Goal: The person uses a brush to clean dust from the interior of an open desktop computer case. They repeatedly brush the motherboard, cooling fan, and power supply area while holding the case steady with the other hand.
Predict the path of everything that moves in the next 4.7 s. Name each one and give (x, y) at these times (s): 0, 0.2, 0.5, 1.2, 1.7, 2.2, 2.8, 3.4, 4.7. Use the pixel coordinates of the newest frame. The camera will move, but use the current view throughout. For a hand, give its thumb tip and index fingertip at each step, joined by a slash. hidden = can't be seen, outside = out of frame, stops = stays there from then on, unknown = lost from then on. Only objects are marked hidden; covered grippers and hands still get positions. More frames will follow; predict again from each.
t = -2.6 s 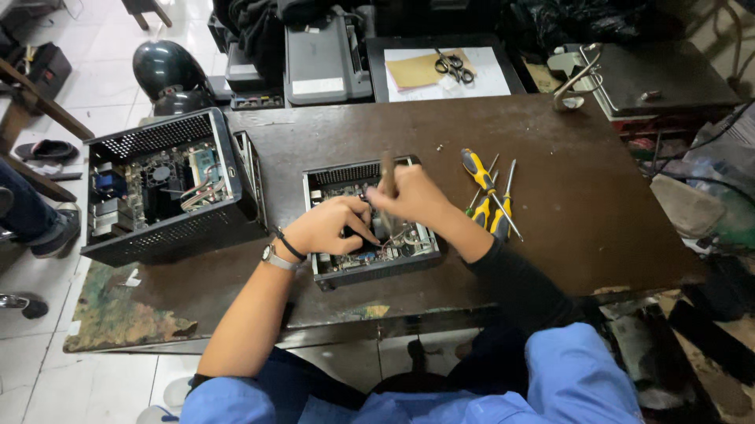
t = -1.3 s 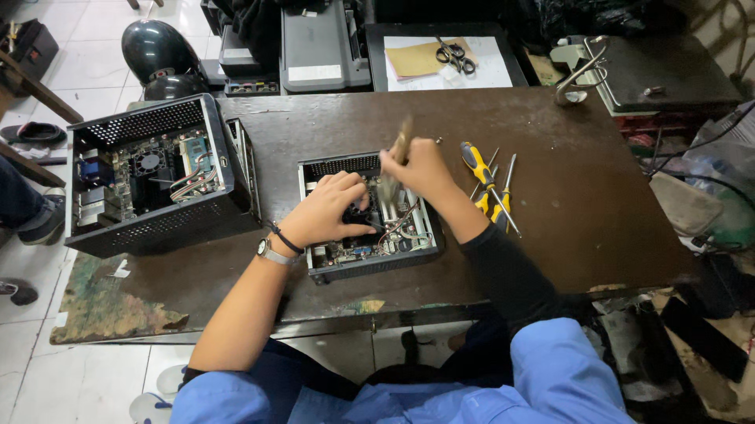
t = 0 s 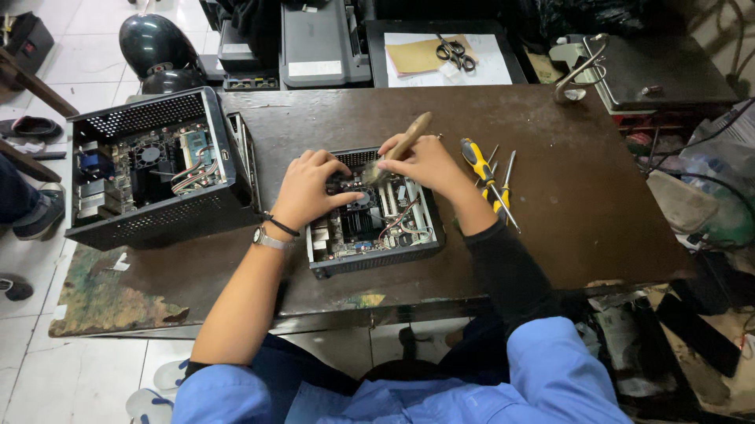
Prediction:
wooden-handled paintbrush: (396, 150) (383, 151) (377, 154) (380, 155) (383, 154) (386, 165) (393, 159) (402, 163) (330, 193)
left hand: (358, 199)/(345, 176) (352, 198)/(349, 182) (353, 198)/(348, 184) (364, 236)/(357, 188) (362, 239)/(359, 192) (361, 238)/(358, 192) (363, 240)/(360, 194) (362, 236)/(355, 191) (313, 148)/(328, 142)
right hand: (382, 167)/(380, 151) (365, 161)/(366, 154) (360, 162)/(359, 156) (369, 158)/(379, 158) (369, 155)/(390, 163) (359, 168)/(383, 171) (378, 161)/(393, 166) (380, 172)/(394, 176) (328, 200)/(320, 200)

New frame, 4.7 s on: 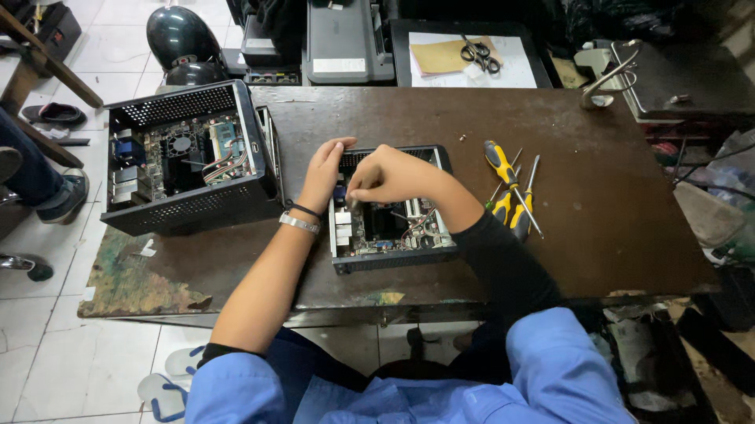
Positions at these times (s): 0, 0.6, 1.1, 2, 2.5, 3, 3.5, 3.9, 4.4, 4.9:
wooden-handled paintbrush: (357, 188) (358, 179) (357, 174) (349, 211) (357, 173) (358, 167) (367, 147) (368, 163) (362, 170) (360, 178)
right hand: (355, 195)/(347, 194) (354, 197)/(360, 190) (351, 192)/(360, 179) (345, 226)/(353, 222) (349, 185)/(363, 175) (342, 176)/(360, 170) (359, 157)/(376, 145) (360, 177)/(367, 164) (351, 181)/(374, 171) (355, 190)/(368, 177)

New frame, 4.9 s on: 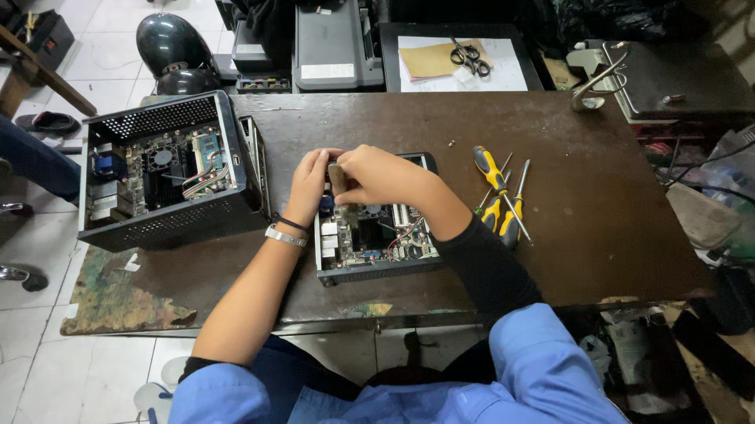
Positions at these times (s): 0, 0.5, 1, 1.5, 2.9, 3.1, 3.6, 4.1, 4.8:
wooden-handled paintbrush: (342, 192) (349, 202) (354, 174) (354, 175) (362, 206) (370, 203) (382, 174) (380, 153) (364, 156)
right hand: (337, 204)/(351, 190) (344, 222)/(353, 209) (342, 187)/(354, 180) (344, 183)/(351, 176) (352, 228)/(360, 211) (363, 226)/(371, 209) (370, 193)/(378, 181) (382, 171)/(397, 160) (357, 164)/(378, 158)

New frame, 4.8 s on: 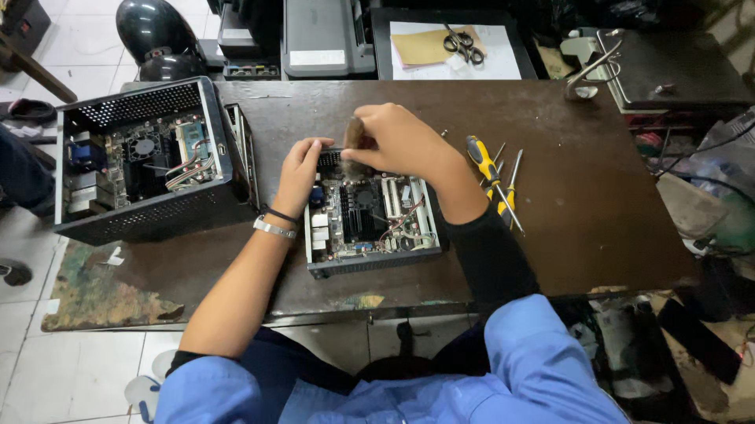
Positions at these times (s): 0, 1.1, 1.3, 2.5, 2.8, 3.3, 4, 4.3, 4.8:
wooden-handled paintbrush: (353, 146) (350, 172) (386, 136) (416, 151) (413, 160) (415, 146) (386, 164) (425, 147) (438, 162)
left hand: (317, 143)/(332, 141) (320, 145)/(332, 143) (360, 179)/(352, 151) (367, 244)/(368, 187) (366, 246)/(369, 188) (367, 245)/(368, 189) (365, 239)/(367, 190) (367, 241)/(367, 190) (344, 159)/(336, 157)
right hand: (346, 154)/(367, 148) (335, 186)/(362, 179) (377, 152)/(372, 140) (406, 152)/(411, 157) (405, 166)/(408, 166) (402, 147)/(405, 147) (376, 168)/(372, 165) (410, 144)/(410, 145) (413, 169)/(407, 165)

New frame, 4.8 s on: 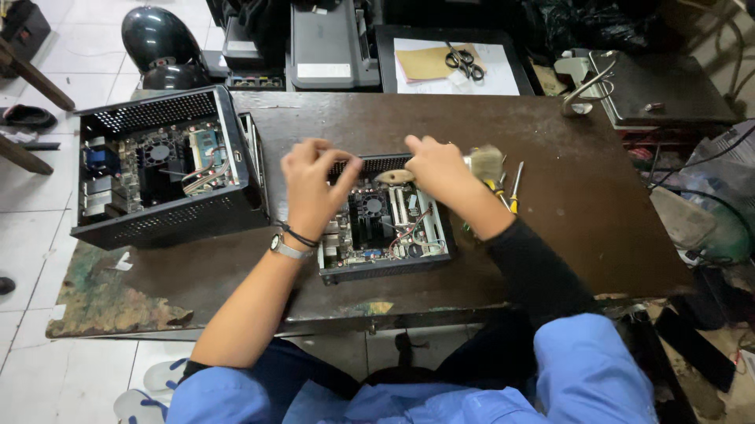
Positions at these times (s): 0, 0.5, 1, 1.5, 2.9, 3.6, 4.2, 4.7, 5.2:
wooden-handled paintbrush: (446, 171) (436, 166) (441, 162) (476, 147) (400, 175) (363, 168) (391, 151) (399, 157) (402, 151)
left hand: (360, 165)/(351, 163) (345, 153)/(338, 165) (367, 182)/(365, 168) (347, 162)/(350, 149) (330, 151)/(319, 132) (310, 148)/(290, 130) (343, 164)/(323, 137) (379, 251)/(374, 156) (372, 243)/(371, 192)
right hand: (421, 177)/(415, 173) (416, 167)/(415, 171) (404, 184)/(413, 173) (446, 145)/(461, 144) (387, 177)/(391, 181) (343, 173)/(337, 167) (388, 159)/(400, 159) (380, 168)/(400, 162) (392, 155)/(400, 152)

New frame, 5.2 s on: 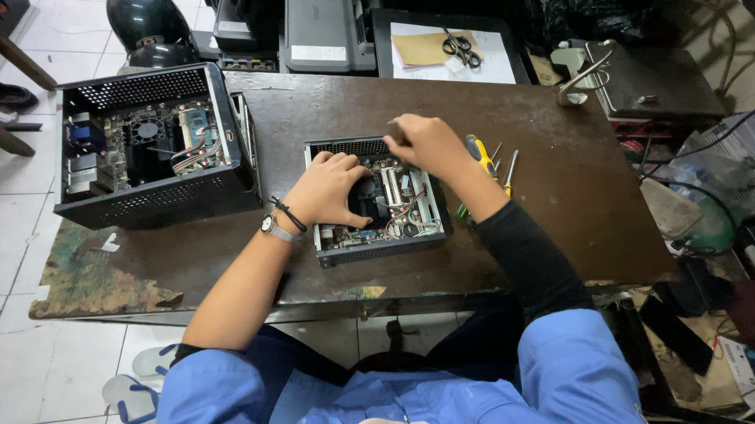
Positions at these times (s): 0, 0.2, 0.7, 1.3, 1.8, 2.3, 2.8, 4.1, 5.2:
wooden-handled paintbrush: (398, 134) (394, 152) (390, 144) (380, 174) (391, 165) (449, 144) (418, 182) (372, 190) (425, 128)
right hand: (387, 139)/(396, 135) (382, 163)/(400, 159) (384, 152)/(393, 144) (375, 191)/(391, 183) (382, 183)/(403, 178) (430, 132)/(434, 137) (392, 189)/(413, 195) (359, 209)/(367, 209) (415, 115)/(419, 121)

